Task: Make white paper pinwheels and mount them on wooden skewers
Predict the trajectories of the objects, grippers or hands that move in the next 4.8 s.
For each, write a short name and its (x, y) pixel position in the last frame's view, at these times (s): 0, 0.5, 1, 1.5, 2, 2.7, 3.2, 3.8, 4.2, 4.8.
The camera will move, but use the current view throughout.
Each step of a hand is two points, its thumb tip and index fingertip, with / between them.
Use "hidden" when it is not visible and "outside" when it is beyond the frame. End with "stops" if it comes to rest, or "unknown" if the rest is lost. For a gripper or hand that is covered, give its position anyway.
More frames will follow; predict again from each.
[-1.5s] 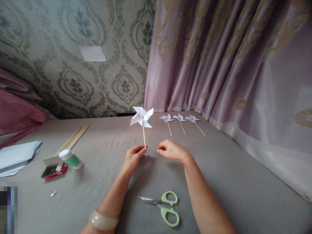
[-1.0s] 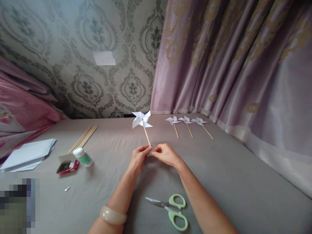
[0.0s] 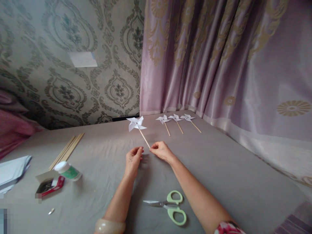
white paper pinwheel on a wooden skewer: (137, 125) (147, 125) (149, 123) (150, 122) (142, 124) (124, 129) (146, 128) (149, 128) stops
left hand: (145, 146)/(144, 148) (144, 147)/(144, 149) (145, 147)/(145, 150) (145, 147)/(145, 150) (145, 147)/(146, 150) (142, 145)/(142, 148) (154, 150)/(154, 152) (156, 152)/(155, 156) stops
right hand: (149, 150)/(150, 150) (154, 145)/(154, 144) (155, 140)/(155, 139) (156, 136)/(156, 135) unknown

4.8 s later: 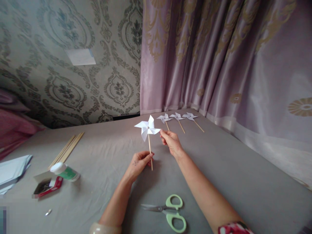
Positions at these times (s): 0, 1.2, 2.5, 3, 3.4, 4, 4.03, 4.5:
white paper pinwheel on a wooden skewer: (148, 129) (137, 128) (150, 123) (151, 123) stops
left hand: (155, 154)/(155, 157) (148, 150)/(149, 152) stops
right hand: (159, 129)/(161, 134) (142, 161)/(146, 162) (153, 138)/(155, 139) (153, 137)/(155, 138) (152, 136)/(154, 136) (153, 135)/(154, 135) (152, 134)/(154, 136) (154, 137)/(155, 139)

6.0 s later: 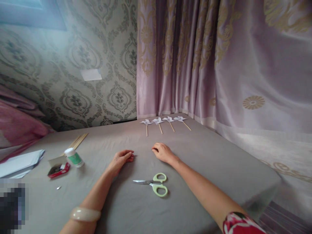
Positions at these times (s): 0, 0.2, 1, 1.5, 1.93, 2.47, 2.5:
right hand: (154, 150)/(151, 150) (151, 142)/(149, 142) (146, 134)/(146, 133) (147, 133)/(147, 133) (148, 135)/(148, 135) (151, 153)/(148, 151) (151, 154)/(148, 152)

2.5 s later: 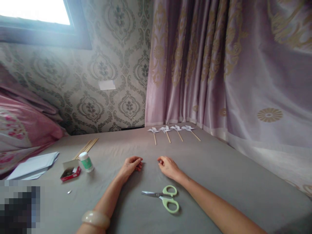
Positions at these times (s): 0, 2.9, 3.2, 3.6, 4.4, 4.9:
white paper square: hidden (46, 163) (47, 162) (46, 163) (45, 163) (30, 141)
left hand: (144, 159)/(143, 161) (41, 171)/(36, 166) (42, 171)/(37, 168) (42, 170)/(37, 171) (42, 169)/(36, 168) (33, 148)/(31, 147)

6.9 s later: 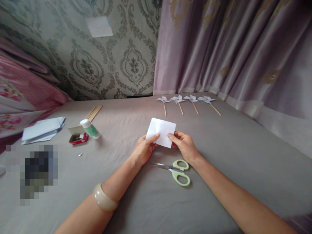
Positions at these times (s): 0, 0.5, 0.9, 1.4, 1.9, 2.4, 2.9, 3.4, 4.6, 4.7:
white paper square: (161, 133) (164, 131) (159, 133) (157, 129) (166, 127) (142, 119) (138, 118) (140, 118) (148, 111) (149, 111)
scissors with light green handles: (173, 170) (173, 170) (173, 170) (173, 170) (173, 170) (173, 169) (173, 169) (174, 161) (169, 144) (169, 144)
left hand: (161, 135)/(159, 133) (155, 129)/(154, 134) (158, 130)/(162, 135) (160, 134)/(157, 133) (166, 139)/(164, 140) (147, 127)/(142, 131) (145, 126)/(141, 130) (146, 127)/(142, 131) (155, 122)/(149, 124) (155, 122)/(149, 125)
right hand: (167, 135)/(169, 138) (170, 133)/(172, 137) (173, 137)/(166, 136) (177, 132)/(173, 128) (172, 131)/(174, 137) (177, 159)/(183, 161) (183, 177)/(183, 171) (180, 168)/(190, 169) (166, 154)/(168, 159) (166, 154)/(169, 159)

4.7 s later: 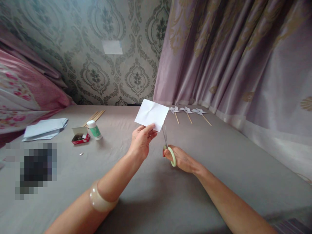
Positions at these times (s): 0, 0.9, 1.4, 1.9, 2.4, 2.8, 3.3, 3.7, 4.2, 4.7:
white paper square: (152, 115) (155, 119) (155, 119) (155, 120) (155, 120) (155, 120) (155, 119) (160, 121) stops
left hand: (157, 124)/(151, 127) (158, 128)/(155, 129) (159, 128)/(156, 129) (159, 129)/(157, 130) (159, 130)/(157, 131) (159, 129)/(156, 131) (159, 129)/(156, 132) (163, 131)/(160, 134) stops

